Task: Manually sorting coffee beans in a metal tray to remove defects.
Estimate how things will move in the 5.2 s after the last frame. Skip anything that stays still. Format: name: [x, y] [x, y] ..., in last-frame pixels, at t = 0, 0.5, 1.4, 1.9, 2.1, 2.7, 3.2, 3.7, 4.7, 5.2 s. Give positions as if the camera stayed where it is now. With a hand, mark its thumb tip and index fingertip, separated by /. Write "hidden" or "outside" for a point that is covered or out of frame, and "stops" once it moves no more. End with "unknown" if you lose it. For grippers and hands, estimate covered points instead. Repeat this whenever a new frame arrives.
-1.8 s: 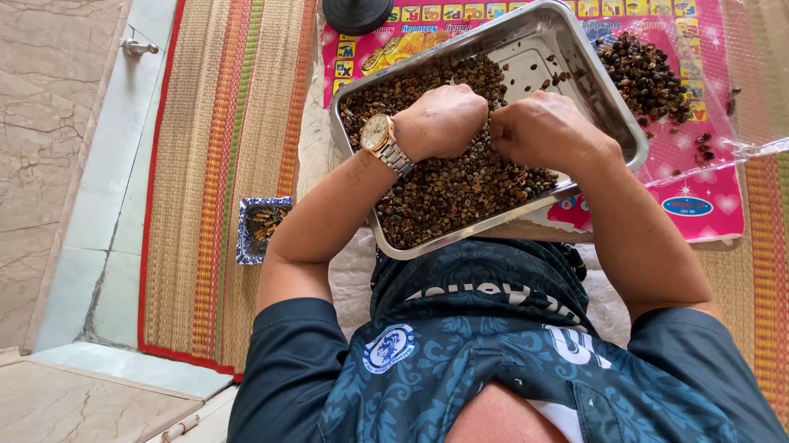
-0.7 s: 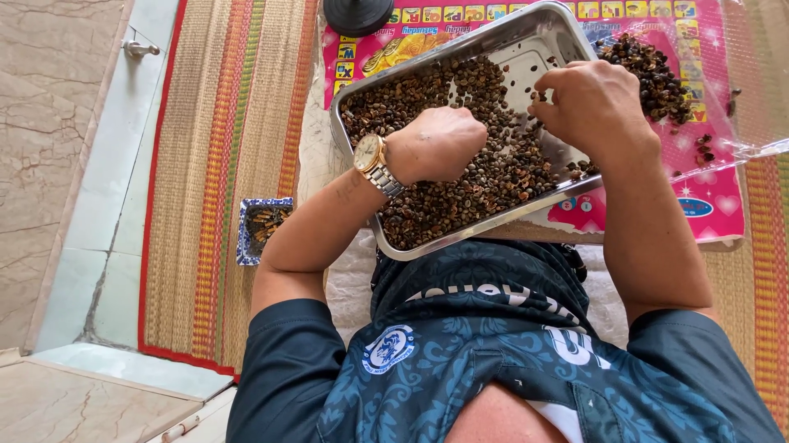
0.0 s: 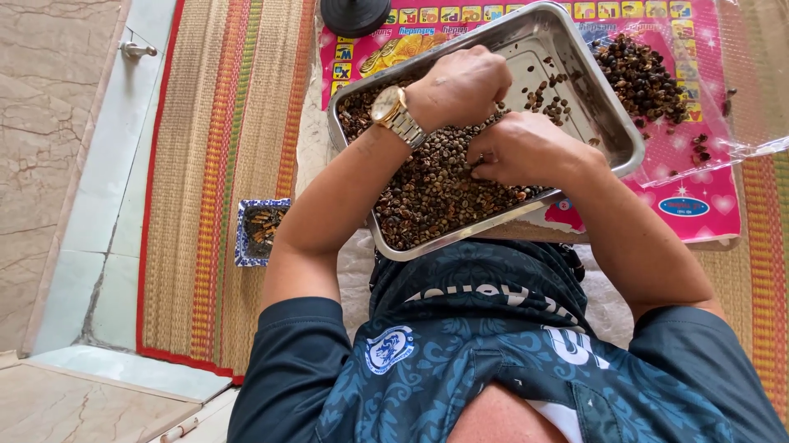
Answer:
dark coffee bean: hidden hidden hidden hidden hidden hidden hidden hidden [485, 110] [533, 95]
left hand: [484, 102]/[491, 107] [477, 110]/[484, 116] [455, 168]/[462, 154] [458, 136]/[464, 142] [464, 126]/[468, 131] [482, 55]/[469, 68] [453, 140]/[466, 129] [453, 151]/[460, 139] [483, 118]/[484, 122] [477, 119]/[482, 119]
right hand: [484, 172]/[476, 166] [541, 105]/[539, 101] [492, 144]/[486, 141] [544, 95]/[553, 77] [514, 103]/[519, 90] [479, 154]/[483, 130] [489, 162]/[484, 154] [530, 97]/[541, 96] [487, 116]/[493, 112] [543, 94]/[545, 103]

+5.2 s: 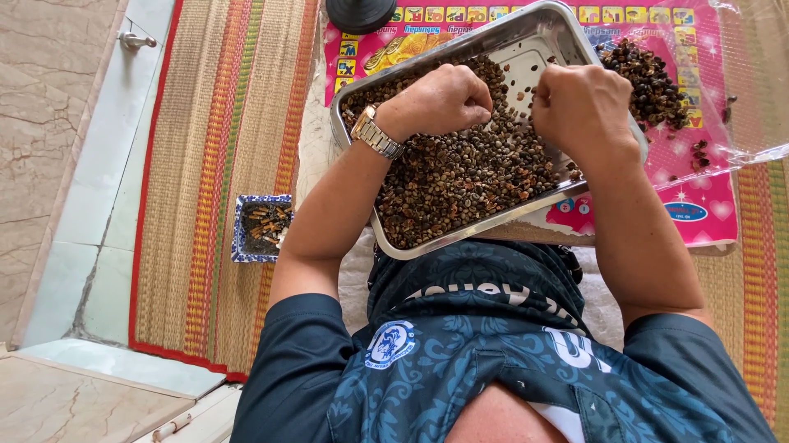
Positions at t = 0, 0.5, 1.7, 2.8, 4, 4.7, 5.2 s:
left hand: [480, 116]/[485, 116] [458, 156]/[463, 136] [455, 154]/[458, 151] [458, 153]/[457, 150] [465, 138]/[468, 138] [529, 78]/[525, 94] [485, 109]/[489, 112]
right hand: [546, 93]/[549, 102] [503, 152]/[505, 136] [483, 158]/[480, 141] [491, 140]/[489, 140] [532, 110]/[547, 89] [485, 178]/[474, 149] [488, 170]/[478, 159]

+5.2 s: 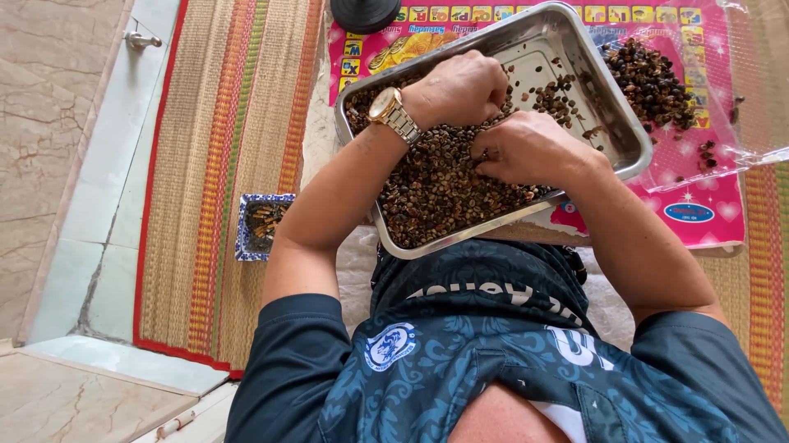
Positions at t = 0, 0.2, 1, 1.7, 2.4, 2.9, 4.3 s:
left hand: [488, 108]/[492, 110] [478, 120]/[484, 121] [476, 129]/[487, 117] [475, 128]/[485, 117] [478, 128]/[485, 118] [478, 127]/[484, 120] [473, 132]/[480, 117]
right hand: [490, 169]/[481, 158] [494, 163]/[484, 153] [503, 139]/[504, 119] [482, 181]/[480, 153] [491, 157]/[481, 153] [492, 147]/[488, 154] [488, 164]/[491, 163]

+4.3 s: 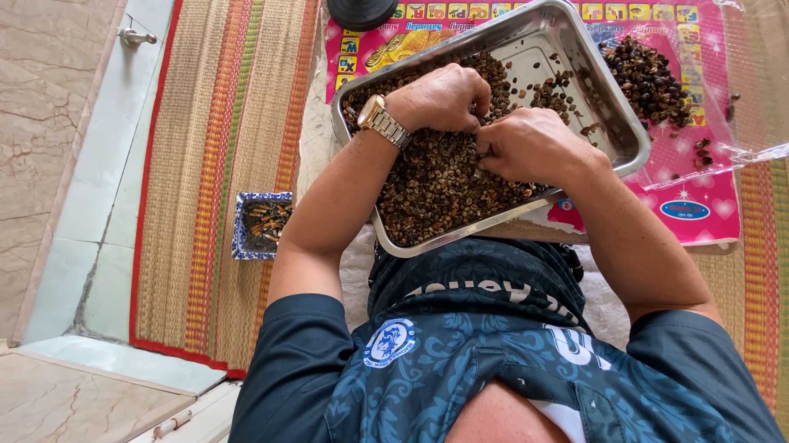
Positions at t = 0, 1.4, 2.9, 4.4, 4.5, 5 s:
right hand: [487, 163]/[490, 162] [496, 153]/[492, 156] [485, 159]/[482, 162] [479, 156]/[474, 156] stops

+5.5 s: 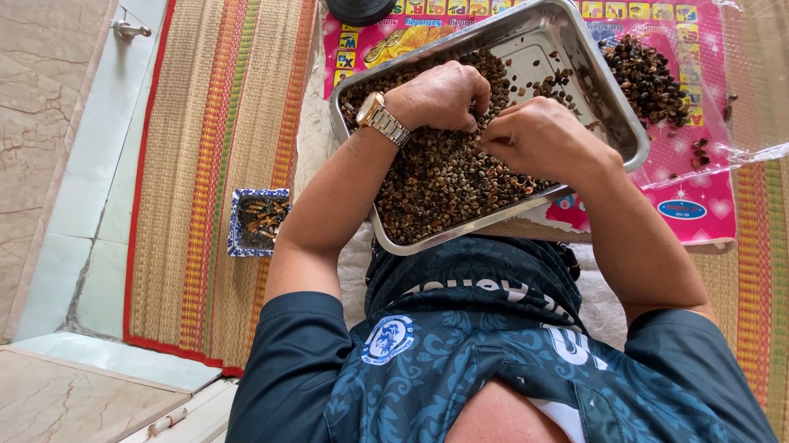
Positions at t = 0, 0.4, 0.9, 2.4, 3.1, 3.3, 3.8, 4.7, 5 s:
dark coffee bean: [480, 143] [548, 101] hidden hidden hidden hidden hidden hidden hidden
left hand: [467, 128]/[477, 115] [468, 126]/[479, 114] [465, 151]/[473, 139] [455, 162]/[458, 148] [453, 157]/[461, 145] [453, 158]/[460, 145] [453, 157]/[459, 145] [457, 161]/[459, 152] [450, 164]/[457, 154]
right hand: [490, 148]/[483, 145] [563, 103]/[559, 107] [492, 148]/[504, 138] [484, 172]/[486, 143] [474, 159]/[472, 154] [480, 146]/[476, 145] [521, 111]/[527, 93] [432, 371]/[372, 369] [481, 372]/[426, 340]

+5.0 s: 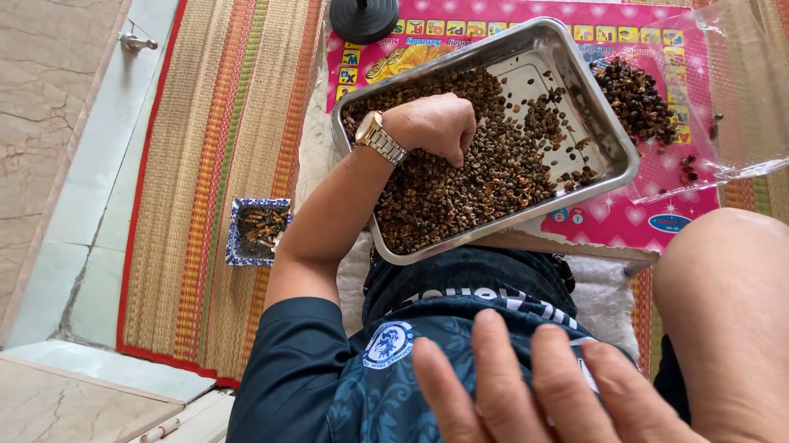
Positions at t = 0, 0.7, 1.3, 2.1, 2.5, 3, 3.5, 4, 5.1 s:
dark coffee bean: hidden hidden hidden hidden hidden [459, 169] [540, 114] hidden hidden
right hand: [486, 370]/[431, 337] [469, 204]/[473, 183] [464, 186]/[466, 186] [458, 181]/[465, 177] [457, 178]/[464, 178] [466, 171]/[472, 175] [547, 115]/[559, 128] [477, 189]/[473, 175] [472, 176]/[474, 176]

